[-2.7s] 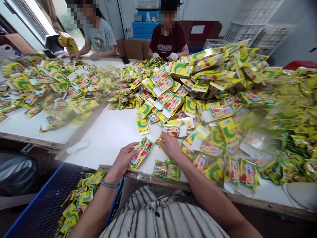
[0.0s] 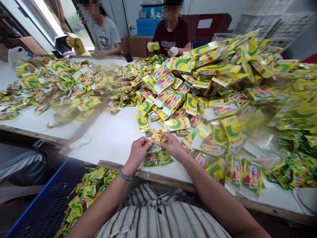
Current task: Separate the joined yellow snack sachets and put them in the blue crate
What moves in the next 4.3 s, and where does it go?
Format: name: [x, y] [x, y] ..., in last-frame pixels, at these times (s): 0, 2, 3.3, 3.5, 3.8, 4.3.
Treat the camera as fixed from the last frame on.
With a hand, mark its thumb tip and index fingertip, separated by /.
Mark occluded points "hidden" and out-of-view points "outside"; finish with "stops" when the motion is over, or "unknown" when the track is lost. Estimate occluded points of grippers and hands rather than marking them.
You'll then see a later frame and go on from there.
yellow watermelon snack box: [155, 133] [150, 142] [152, 150] [152, 152] [151, 151] [148, 155]
left hand: [154, 140]/[151, 144] [151, 140]/[152, 136] [154, 143]/[153, 139] stops

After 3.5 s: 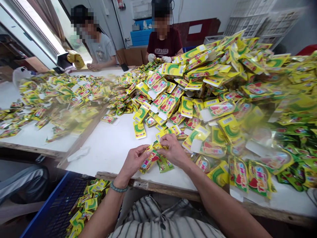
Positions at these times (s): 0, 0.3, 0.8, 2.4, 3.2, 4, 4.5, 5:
yellow watermelon snack box: [168, 132] [168, 132] [168, 132] [168, 132] [142, 158] [142, 159] [146, 163] [147, 167]
small green sachet: [160, 156] [160, 156] [160, 156] [160, 156] [160, 156] [158, 155] [156, 147] [157, 149]
left hand: [152, 151]/[152, 146] [151, 149]/[152, 145] [152, 151]/[152, 148] [126, 126]/[116, 116] [149, 149]/[145, 146] [145, 150]/[142, 146] [150, 153]/[147, 149] [152, 156]/[151, 152]
right hand: [157, 149]/[161, 150] [157, 146]/[157, 145] [151, 155]/[150, 153] [177, 135]/[170, 134] [167, 144]/[166, 137] [157, 151]/[164, 148] [157, 145]/[163, 150] [156, 149]/[164, 153]

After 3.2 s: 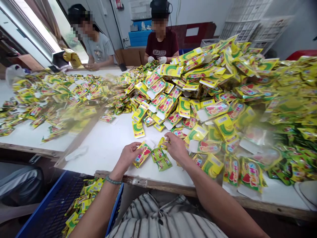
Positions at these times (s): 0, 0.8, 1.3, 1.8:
yellow watermelon snack box: [142, 154] [141, 154] [145, 158] [145, 161]
small green sachet: [158, 155] [157, 154] [155, 145] [156, 147]
left hand: [147, 147]/[144, 145] [144, 148]/[141, 145] [148, 151]/[146, 147] [151, 154]/[150, 150]
right hand: [165, 142]/[164, 136] [155, 150]/[162, 147] [156, 144]/[162, 148] [155, 148]/[163, 151]

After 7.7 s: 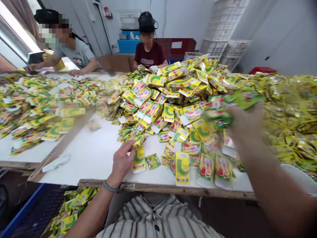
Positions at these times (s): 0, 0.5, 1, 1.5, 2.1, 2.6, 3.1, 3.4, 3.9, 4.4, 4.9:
yellow watermelon snack box: [135, 143] [108, 159] [111, 158] [100, 165] [116, 157] [125, 165] [132, 170] [122, 171] [102, 164] stops
bunch of green sachets: hidden [138, 138] [131, 139] stops
small green sachet: hidden hidden hidden [128, 153] [140, 149] [137, 149] [140, 156] [132, 153] hidden hidden hidden
left hand: [133, 149]/[135, 141] [108, 162]/[105, 155] [117, 160]/[109, 154] [125, 150]/[124, 151] [118, 159]/[111, 156] [130, 158]/[129, 152] [136, 164]/[136, 155] [128, 163]/[130, 155] [104, 159]/[107, 152] [107, 159]/[110, 153] [104, 158]/[106, 151]

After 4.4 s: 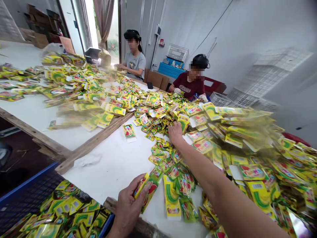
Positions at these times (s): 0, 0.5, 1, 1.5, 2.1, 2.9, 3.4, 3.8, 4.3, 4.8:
yellow watermelon snack box: [146, 190] [145, 189] [149, 196] [167, 212] [168, 214] [184, 228] [187, 224] [186, 229] [177, 226] hidden
small yellow sachet: hidden [172, 133] [176, 170] [187, 183] [188, 190] [187, 196] [188, 193] hidden hidden hidden
left hand: [148, 186]/[147, 175] [146, 183]/[142, 171] [152, 186]/[146, 172] [171, 199]/[160, 183] [173, 203]/[161, 185] [188, 214]/[177, 197] [189, 211]/[177, 193] [189, 213]/[179, 197] [182, 209]/[176, 201] unknown
right hand: [170, 131]/[168, 129] [170, 145]/[167, 140] [173, 179]/[171, 171] [186, 188]/[186, 175] [194, 189]/[190, 186] [190, 200]/[188, 205] [189, 198]/[188, 186] [187, 206]/[183, 187] [177, 202]/[173, 181] [167, 174]/[160, 175]

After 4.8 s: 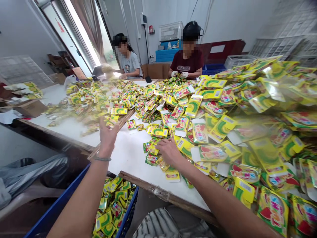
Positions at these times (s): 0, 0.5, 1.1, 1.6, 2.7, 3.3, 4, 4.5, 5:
yellow watermelon snack box: [158, 131] [158, 131] [158, 131] [158, 131] hidden [157, 146] [162, 162] [163, 167] [166, 171]
joined yellow sachets: hidden [169, 145] [168, 154] [172, 157] [175, 154] [173, 159] [183, 149] [181, 155] [177, 156]
right hand: [162, 149]/[157, 151] [174, 144]/[175, 146] [173, 152]/[173, 147] [174, 156]/[175, 150] [174, 155]/[175, 150] [172, 158]/[170, 155] [179, 151]/[177, 147] [179, 155]/[175, 151] [176, 159]/[174, 154]

